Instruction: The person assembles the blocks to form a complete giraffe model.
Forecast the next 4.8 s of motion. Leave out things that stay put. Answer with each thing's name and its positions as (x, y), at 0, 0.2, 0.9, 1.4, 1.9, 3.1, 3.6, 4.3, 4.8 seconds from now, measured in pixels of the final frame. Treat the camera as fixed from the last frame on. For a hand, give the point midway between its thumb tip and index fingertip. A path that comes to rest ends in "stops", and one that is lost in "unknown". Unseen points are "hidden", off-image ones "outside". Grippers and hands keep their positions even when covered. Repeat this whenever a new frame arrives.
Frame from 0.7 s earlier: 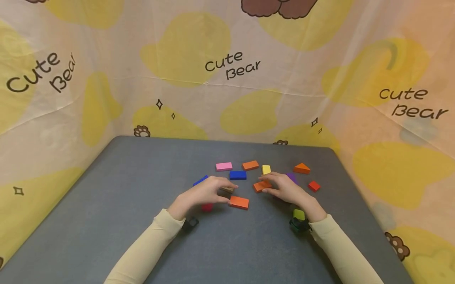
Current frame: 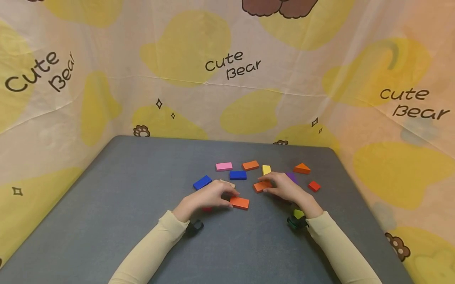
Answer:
orange rectangular block: (240, 203) (240, 203) (239, 203) (240, 203) (241, 203) (237, 210) stops
left hand: (233, 202) (233, 202) (233, 202) (233, 202) (233, 202) (229, 210) (228, 213) (226, 214) (223, 223)

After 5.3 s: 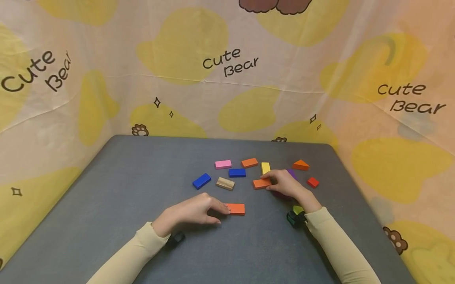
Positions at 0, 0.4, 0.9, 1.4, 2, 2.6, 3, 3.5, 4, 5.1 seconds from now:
orange rectangular block: (262, 183) (262, 183) (255, 182) (246, 190) (238, 193) (235, 196) stops
right hand: (261, 184) (261, 184) (255, 184) (246, 189) (239, 192) (235, 196) (235, 198) (236, 199) (235, 199) (244, 193)

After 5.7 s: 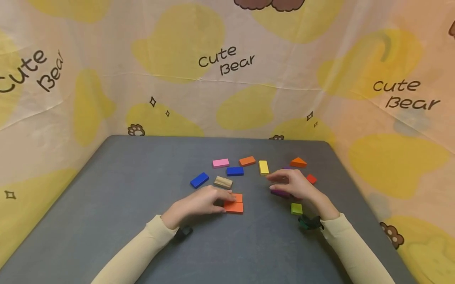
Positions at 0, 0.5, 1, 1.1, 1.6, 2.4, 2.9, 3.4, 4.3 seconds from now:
purple rectangular block: (279, 192) (279, 192) (279, 191) (279, 190) (278, 191) (275, 191) (275, 191) (265, 190) (255, 205)
right hand: (267, 184) (277, 188) (277, 192) (276, 192) (275, 192) (272, 193) (272, 193) (263, 192) (251, 205)

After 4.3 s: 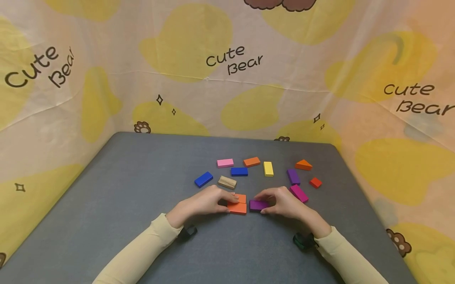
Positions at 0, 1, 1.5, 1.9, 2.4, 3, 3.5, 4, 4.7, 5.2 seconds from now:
right hand: (255, 206) (252, 210) (252, 211) (252, 211) (252, 211) (252, 211) (247, 185) (233, 182) (230, 186) (230, 185)

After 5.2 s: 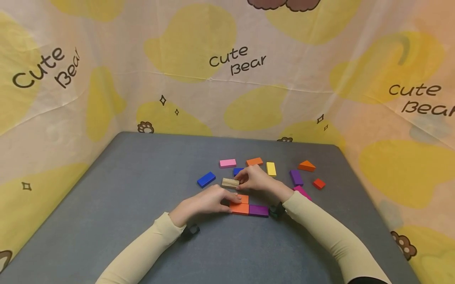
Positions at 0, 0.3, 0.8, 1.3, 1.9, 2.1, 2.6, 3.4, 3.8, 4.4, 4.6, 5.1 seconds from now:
natural wood block: (230, 183) (234, 183) (256, 187) (260, 197) (259, 201) stops
right hand: (233, 185) (237, 184) (259, 189) (264, 199) (262, 202) (263, 206) (263, 207) (263, 207) (263, 207) (283, 194) (294, 190) (301, 194)

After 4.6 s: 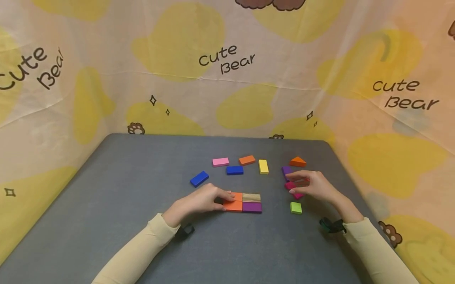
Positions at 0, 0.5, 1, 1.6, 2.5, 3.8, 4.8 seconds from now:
magenta rectangular block: (293, 189) (293, 190) (294, 190) (294, 191) (294, 190) (264, 218) (264, 222)
right hand: (286, 185) (293, 189) (293, 191) (292, 191) (292, 191) (262, 219) (263, 223)

